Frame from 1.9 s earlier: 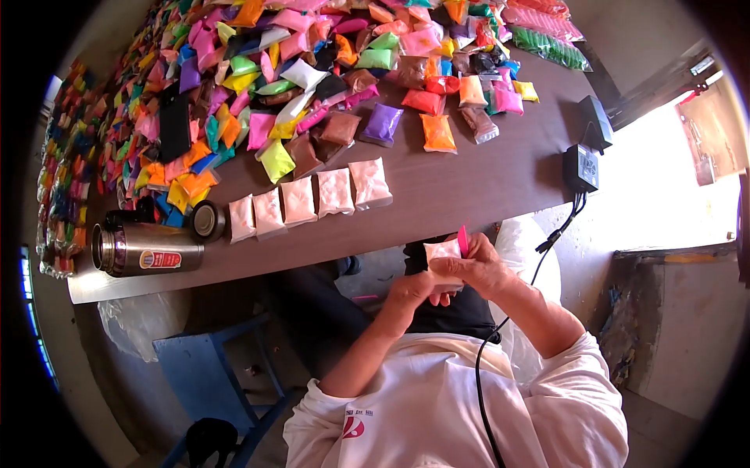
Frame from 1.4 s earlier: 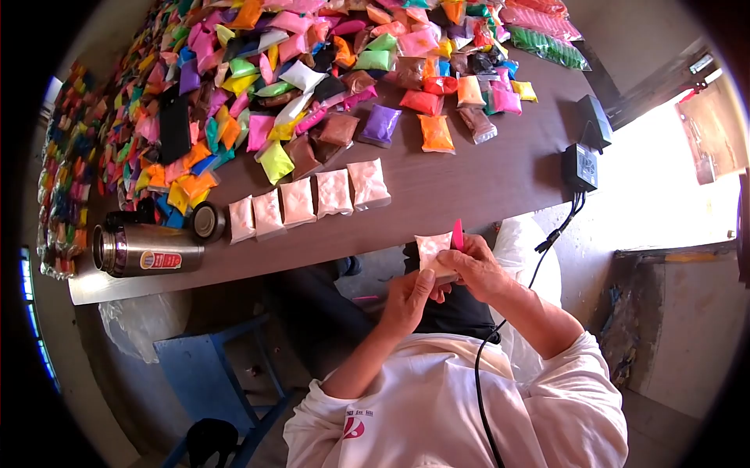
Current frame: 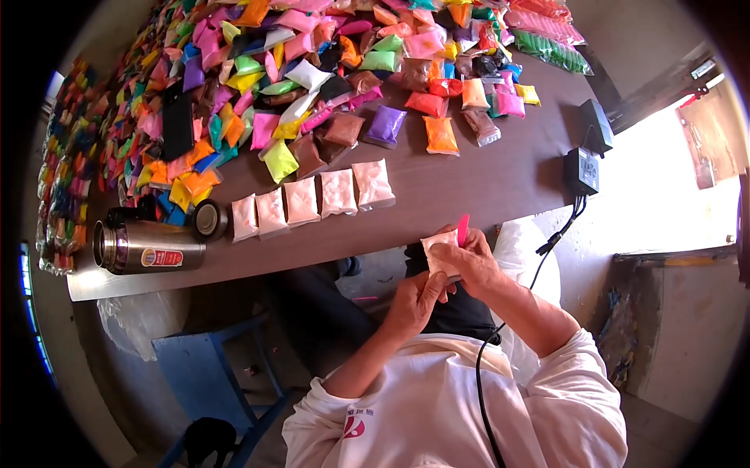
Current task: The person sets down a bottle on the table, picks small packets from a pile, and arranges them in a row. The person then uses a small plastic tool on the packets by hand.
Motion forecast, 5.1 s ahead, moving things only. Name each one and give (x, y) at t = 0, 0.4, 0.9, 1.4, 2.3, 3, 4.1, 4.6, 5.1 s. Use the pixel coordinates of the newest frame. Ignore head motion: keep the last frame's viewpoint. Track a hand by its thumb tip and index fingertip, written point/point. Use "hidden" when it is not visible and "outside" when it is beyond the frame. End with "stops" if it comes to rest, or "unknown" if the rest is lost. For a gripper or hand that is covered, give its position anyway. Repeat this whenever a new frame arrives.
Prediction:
right hand: (441, 249)/(433, 250) (438, 246)/(433, 248) (448, 257)/(443, 265) (447, 262)/(441, 273) (450, 244)/(442, 253) (439, 260)/(435, 274) (452, 247)/(442, 262) (446, 246)/(436, 253) (449, 259)/(442, 270)

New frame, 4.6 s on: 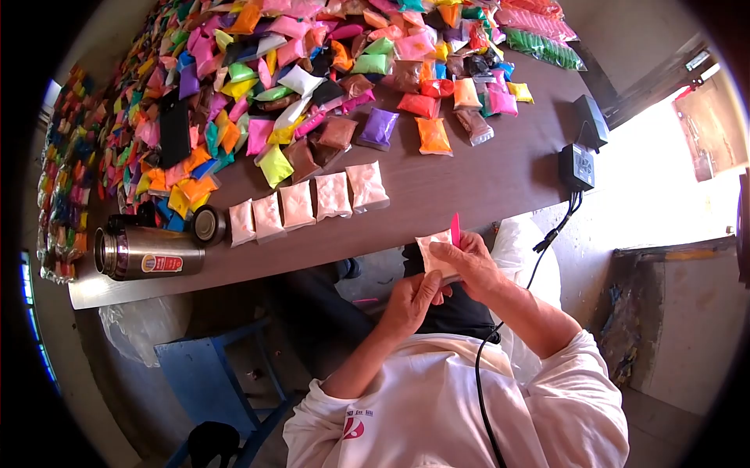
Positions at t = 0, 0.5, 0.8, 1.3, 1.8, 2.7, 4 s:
pale pink clay packet: (437, 254) (438, 256) (433, 253) (439, 256) (441, 256) (440, 250) (402, 178)
left hand: (437, 274)/(442, 295) (436, 277)/(445, 294) (438, 277)/(446, 293) (438, 277)/(448, 293) (439, 276)/(446, 294) (435, 273)/(439, 299) (370, 271)/(373, 281)
right hand: (439, 246)/(430, 252) (443, 258)/(436, 269) (439, 258)/(436, 269) (447, 253)/(436, 264) (451, 243)/(437, 263) (441, 249)/(433, 244) (422, 118)/(430, 104)

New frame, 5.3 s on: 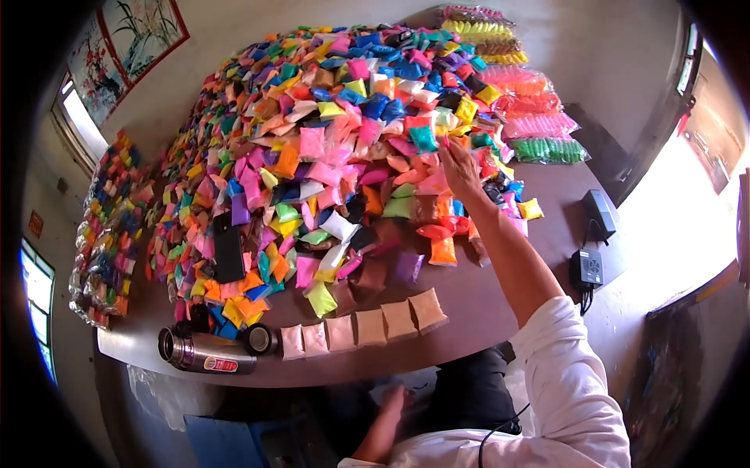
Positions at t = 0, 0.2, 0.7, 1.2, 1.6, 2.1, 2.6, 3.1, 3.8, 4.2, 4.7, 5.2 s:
small pink plastic tool: hidden hidden hidden hidden (471, 159) (480, 213) (488, 286) (468, 371) (459, 364) (464, 359) (485, 343) (471, 340)
pale pink clay packet: hidden hidden (416, 161) (416, 161) (416, 161) (430, 175) (449, 322) (447, 383) (450, 386) (452, 383) (458, 362) (462, 351)
teal clay packet: (423, 138) (405, 133) (372, 164) (369, 198) stops
left hand: (401, 384)/(407, 390) (398, 384)/(405, 390) (402, 381)/(409, 389) (399, 383)/(406, 391) (400, 382)/(406, 390) (403, 381)/(403, 390) (414, 380)/(419, 388) (448, 391)/(457, 390) (457, 398)/(458, 402) (452, 392)/(457, 395) (457, 367)/(464, 381) (460, 360)/(468, 372)
right hand: (441, 145)/(440, 141) (397, 142)/(398, 132) (364, 185)/(366, 176) (432, 153)/(450, 147) (461, 165)/(468, 161) (442, 168)/(450, 153) (476, 296)/(475, 289) (453, 384)/(457, 372) (457, 380)/(453, 377) (462, 373)/(454, 371) (493, 351)/(494, 348) (481, 338)/(489, 340)

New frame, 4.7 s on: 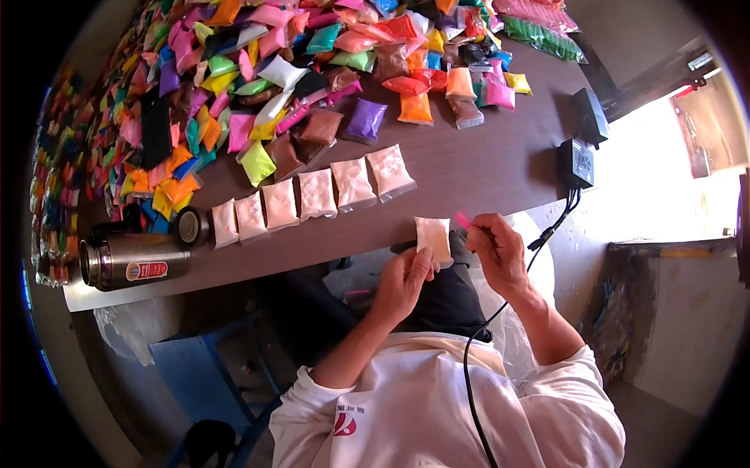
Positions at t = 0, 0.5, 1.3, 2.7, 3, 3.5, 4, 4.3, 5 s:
small pink plastic tool: (464, 221) (445, 216) (428, 232) (461, 192) (457, 191) (446, 214) (460, 186) (449, 207) (449, 195)
pale pink clay packet: (434, 240) (438, 226) (429, 224) (450, 221) (448, 215) (450, 213) (450, 219) (453, 212) (451, 211)
left hand: (429, 250)/(434, 269) (432, 240)/(439, 259) (431, 242)/(434, 262) (419, 237)/(442, 269) (435, 228)/(444, 259) (439, 229)/(448, 258) (437, 230)/(439, 264) (441, 223)/(443, 259) (441, 222)/(447, 260)
right hand: (473, 233)/(474, 230) (457, 214)/(468, 218) (442, 234)/(455, 234) (463, 204)/(453, 200) (459, 201)/(455, 191) (460, 215)/(468, 213) (473, 191)/(481, 193) (460, 207)/(475, 208) (462, 196)/(476, 198)

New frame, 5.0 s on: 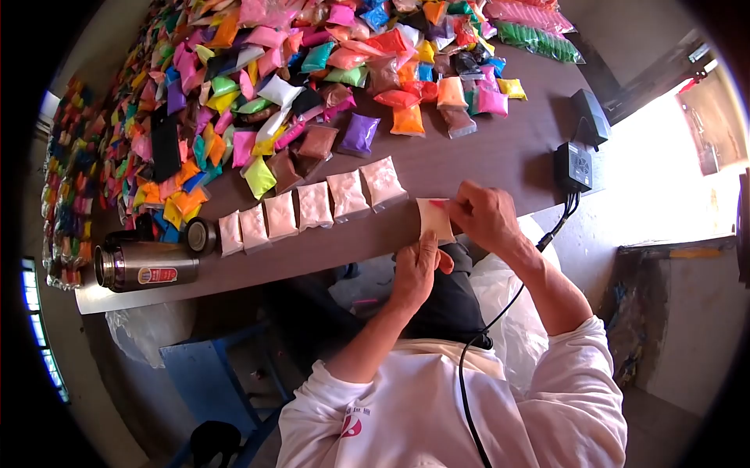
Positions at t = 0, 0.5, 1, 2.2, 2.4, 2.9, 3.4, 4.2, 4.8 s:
small pink plastic tool: (439, 204) (429, 218) (459, 185) (425, 156) (427, 167) (422, 164) (319, 239) (281, 252) (305, 238)
pale pink clay packet: (435, 220) (433, 226) (432, 230) (411, 175) (413, 175) (410, 173) (396, 171) stops
pale pink clay packet: (314, 205) (314, 205) (314, 205) (314, 205) (314, 205) (314, 205) (314, 205) (313, 202) (301, 213)
left hand: (431, 231)/(439, 267) (430, 236)/(434, 274) (427, 243)/(434, 278) (373, 274)/(376, 292) (370, 274)/(373, 290) (365, 273)/(372, 289) stops
right hand: (452, 205)/(466, 206) (438, 218)/(460, 218) (468, 188)/(480, 194) (430, 168)/(436, 152) (425, 175)/(429, 155) (416, 171)/(430, 166) (332, 236)/(316, 221) (291, 256)/(286, 237) (321, 240)/(312, 221)

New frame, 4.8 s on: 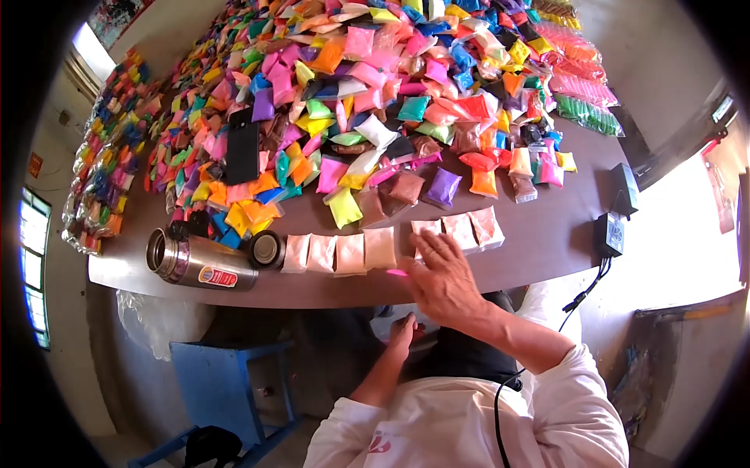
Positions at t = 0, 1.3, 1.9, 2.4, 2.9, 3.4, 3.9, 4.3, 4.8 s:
small pink plastic tool: (397, 273) (488, 225) (453, 85) (483, 83) (486, 92) (495, 101) (502, 151) (505, 201) (503, 271)
pale pink clay packet: (427, 235) (409, 243) stops
peach-orange clay packet: hidden hidden hidden (465, 88) (465, 103) (472, 111) (453, 154) (452, 161) (452, 161)
pale packet with teal patch: hidden hidden hidden hidden hidden hidden hidden (467, 124) (481, 294)
right hand: (411, 277)/(406, 259) (491, 231)/(492, 226) (448, 91)/(448, 79) (481, 97)/(483, 96) (483, 105)/(481, 101) (485, 122)/(486, 120) (468, 134)/(472, 123) (470, 121)/(472, 120) (495, 290)/(487, 282)

